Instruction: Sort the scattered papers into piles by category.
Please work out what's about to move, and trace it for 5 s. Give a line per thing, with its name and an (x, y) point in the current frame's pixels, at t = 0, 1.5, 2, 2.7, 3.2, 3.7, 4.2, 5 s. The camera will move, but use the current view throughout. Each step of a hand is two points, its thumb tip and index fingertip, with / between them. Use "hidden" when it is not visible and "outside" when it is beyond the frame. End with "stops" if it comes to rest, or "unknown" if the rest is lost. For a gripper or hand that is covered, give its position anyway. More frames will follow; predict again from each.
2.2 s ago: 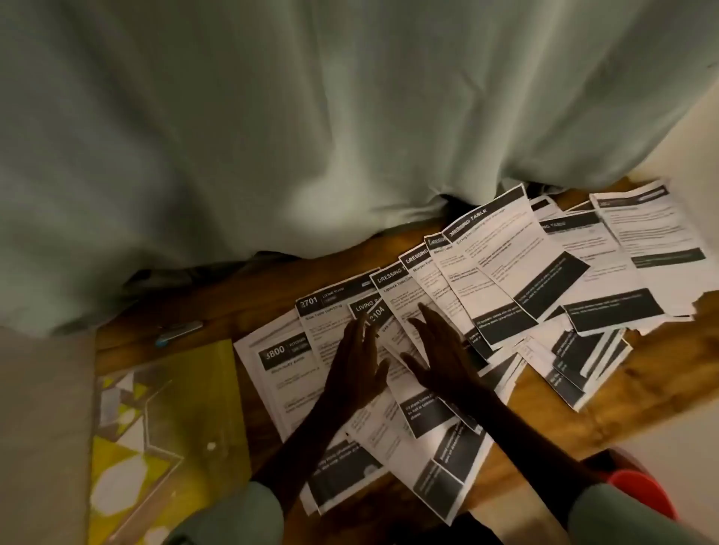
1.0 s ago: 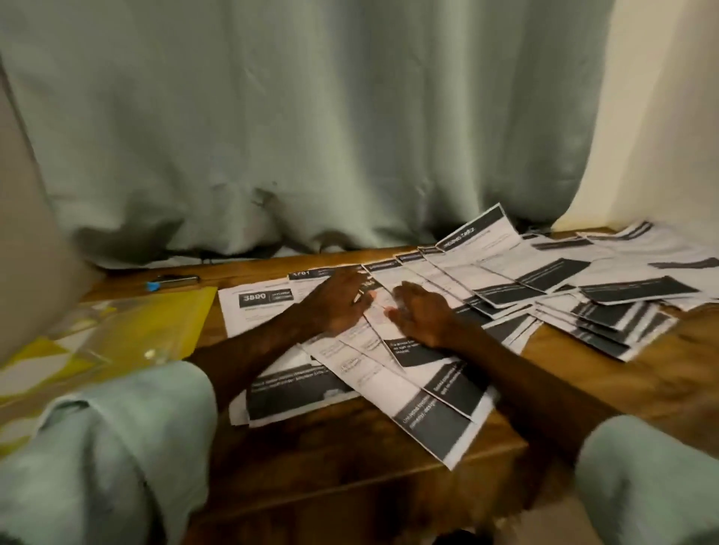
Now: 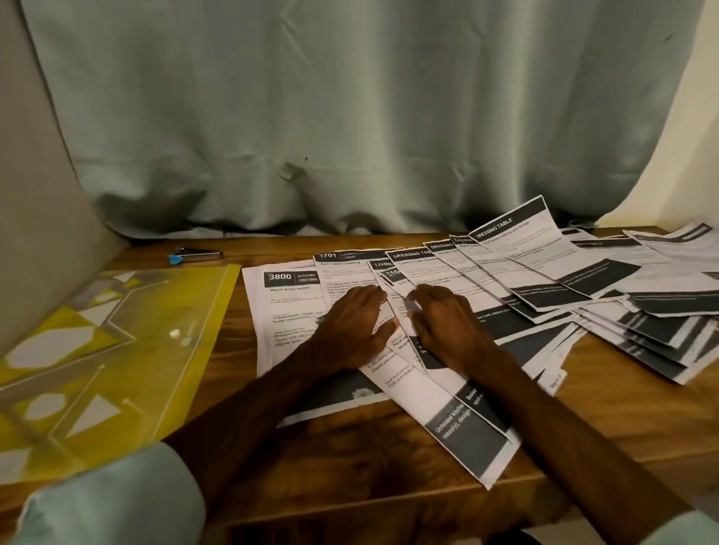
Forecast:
"3800 Kitchen" sheaf of papers: (298, 335) (298, 335) (317, 337) (287, 261) (262, 175) (373, 275) (382, 285) (396, 284)
left hand: (395, 318)/(383, 287) (300, 296)/(275, 271) (304, 305)/(247, 255) (261, 227)/(264, 225) (195, 152)/(196, 143) (337, 231)/(339, 231) (345, 248)/(348, 241) (345, 252)/(350, 248)
right hand: (414, 313)/(412, 303) (368, 309)/(350, 300) (350, 311)/(337, 305) (350, 305)/(343, 294) (378, 246)/(358, 250) (454, 200)/(426, 211) (424, 254)/(426, 249) (456, 235)/(456, 234)

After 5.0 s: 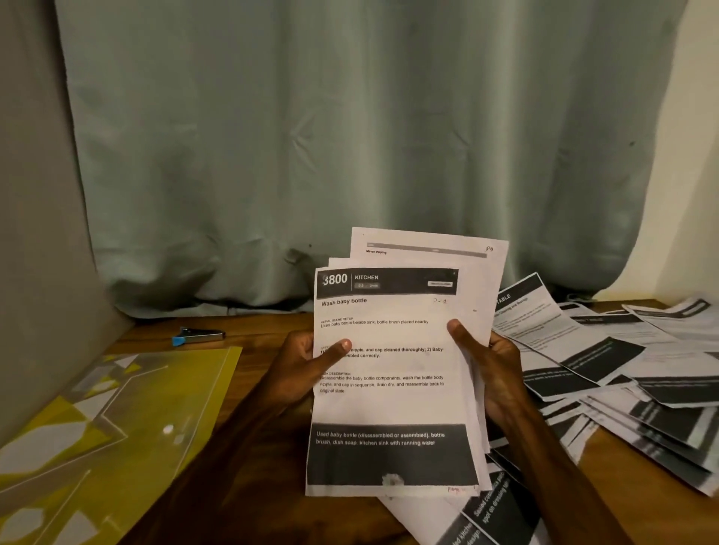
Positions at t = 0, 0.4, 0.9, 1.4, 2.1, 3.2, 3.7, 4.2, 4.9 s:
"3800 Kitchen" sheaf of papers: (395, 376) (375, 376) (371, 377) (363, 379) (368, 385) (358, 372) (353, 364) (370, 340) (362, 335)
left hand: (345, 345)/(349, 339) (325, 347)/(324, 336) (327, 348)/(325, 340) (314, 341)/(311, 337) (322, 344)/(319, 339) (316, 325)/(319, 328) (316, 317)/(310, 309) (333, 284)/(312, 276) (325, 320)/(322, 313)
right hand: (454, 328)/(454, 324) (459, 328)/(456, 323) (455, 330)/(458, 325) (463, 330)/(477, 310) (448, 331)/(447, 329) (416, 336)/(416, 317) (395, 361)/(397, 337) (417, 310)/(421, 299) (401, 332)/(405, 315)

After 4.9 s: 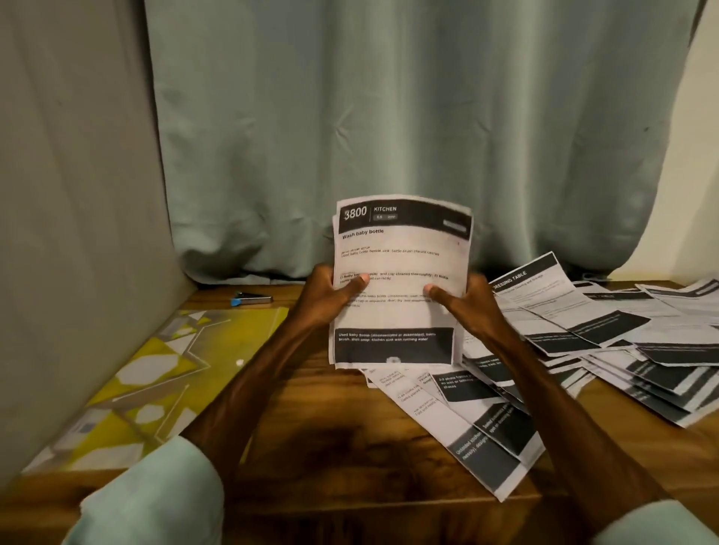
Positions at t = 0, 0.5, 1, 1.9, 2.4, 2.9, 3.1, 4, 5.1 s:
"3800 Kitchen" sheaf of papers: (399, 283) (268, 347) (245, 370) (230, 364) stops
"2701 Living Room" sheet: hidden (371, 314) (371, 314) (383, 289) (389, 276) (331, 183) (352, 194) (366, 249) (307, 244)
"1623 Kitchen" sheet: (444, 425) (444, 425) (444, 425) (410, 403) (394, 392) (284, 338) (296, 347) (378, 346) (358, 316)
"Dressing Table" cosmetics sheet with stamps: hidden hidden hidden (435, 371) (412, 361) (357, 309) (381, 318) (450, 313) (458, 311)
left hand: (367, 275)/(364, 272) (246, 312)/(231, 301) (237, 341)/(220, 312) unknown
right hand: (428, 288)/(432, 275) (324, 341)/(325, 337) (326, 352)/(332, 355) (413, 357)/(409, 357) (420, 347)/(424, 347) (414, 312)/(419, 300) (411, 299)/(406, 294) (467, 314)/(469, 305) (473, 311)/(474, 301)

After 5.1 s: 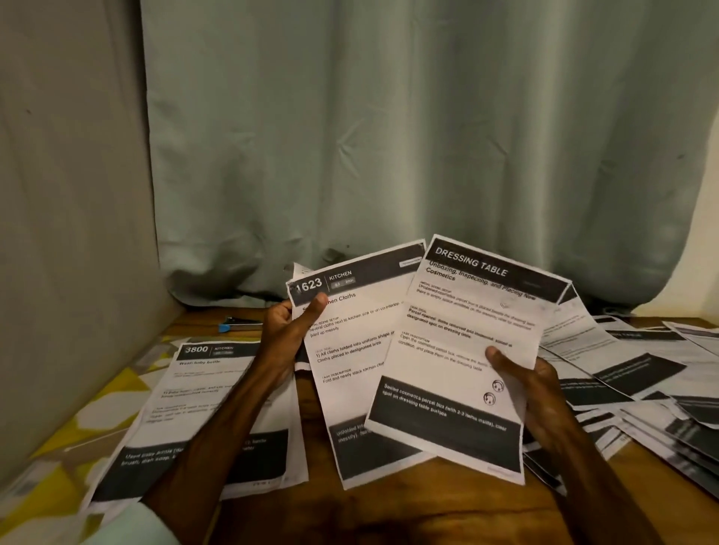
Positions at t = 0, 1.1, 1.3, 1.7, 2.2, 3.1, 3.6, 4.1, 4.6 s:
"2701 Living Room" sheet: (300, 273) (293, 299) (326, 336) (337, 344) (331, 352) (336, 250) (367, 253) (406, 317) (402, 317)
"1623 Kitchen" sheet: (354, 365) (372, 383) (392, 427) (391, 444) (392, 466) stops
"Dressing Table" cosmetics sheet with stamps: (470, 354) (472, 348) (495, 347) (461, 356) (421, 412) (423, 416) (418, 396) (494, 376) (491, 373)
left hand: (323, 302)/(319, 304) (327, 306)/(324, 309) (358, 346)/(352, 353) (361, 356)/(347, 355) (332, 333)/(341, 342) (289, 232)/(297, 232) (313, 225)/(323, 228) (360, 284)/(368, 285) (356, 283)/(366, 284)
right hand: (488, 357)/(488, 343) (493, 357)/(478, 348) (505, 358)/(495, 358) (486, 364)/(484, 360) (444, 390)/(442, 385) (444, 391)/(442, 385) (439, 381)/(444, 380) (487, 355)/(488, 356) (491, 354)/(494, 353)

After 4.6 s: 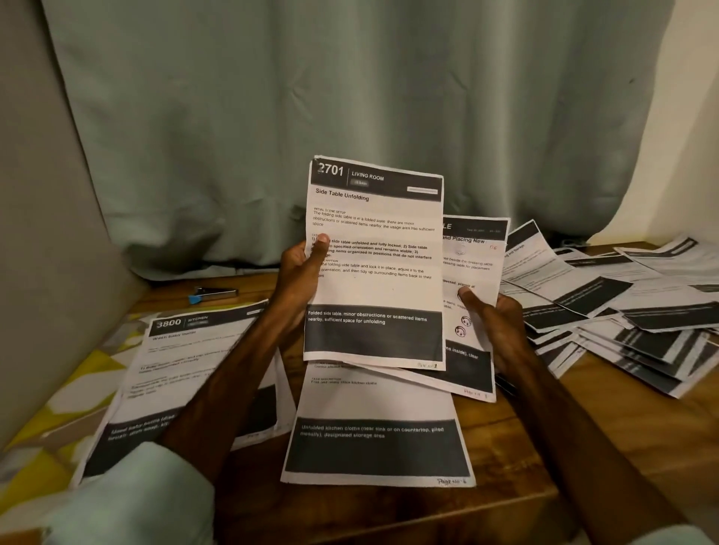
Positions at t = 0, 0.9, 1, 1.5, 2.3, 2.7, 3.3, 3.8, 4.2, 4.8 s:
"2701 Living Room" sheet: (374, 264) (377, 270) (376, 270) (378, 276) (373, 369) (417, 402) (413, 417) stops
"Dressing Table" cosmetics sheet with stamps: (463, 309) (465, 309) (464, 307) (462, 303) (460, 274) (429, 295) (418, 298) (398, 283) (326, 287) (202, 355)
left hand: (325, 236)/(335, 237) (326, 241)/(335, 243) (325, 241)/(334, 244) (328, 246)/(338, 249) (327, 310)/(328, 319) (355, 347)/(354, 329) (358, 286)/(363, 291) (339, 286)/(340, 283) (274, 289)/(275, 289) (151, 363)/(122, 346)
right hand: (461, 292)/(464, 290) (463, 291)/(465, 289) (461, 291)/(464, 289) (462, 291)/(465, 291) (485, 288)/(488, 290) (464, 293)/(464, 295) (447, 292)/(446, 295) (444, 300)/(439, 293) (406, 297)/(396, 308) (355, 332)/(350, 337)

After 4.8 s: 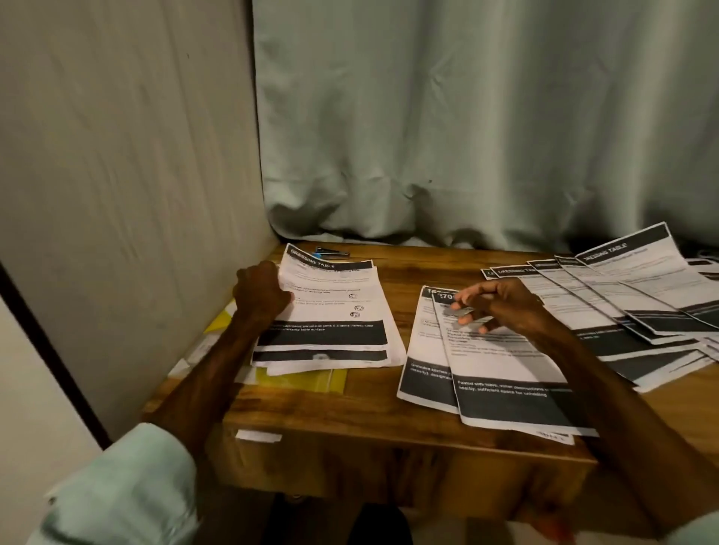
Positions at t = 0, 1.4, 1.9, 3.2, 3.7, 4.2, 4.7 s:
"Dressing Table" lipstick sheaf of papers: (567, 317) (567, 317) (567, 317) (560, 302) (507, 247) (485, 264) (497, 287)
left hand: (292, 295)/(273, 279) (476, 322)/(441, 305) (495, 318)/(472, 299) (499, 303)/(488, 283) (476, 223)/(503, 249) (454, 257)/(452, 242) (469, 260)/(465, 250)
right hand: (464, 296)/(458, 300) (523, 339)/(527, 330) (517, 344)/(514, 336) (580, 341)/(578, 315) (530, 291)/(522, 278) (534, 264)/(547, 243) (534, 267)/(530, 265)

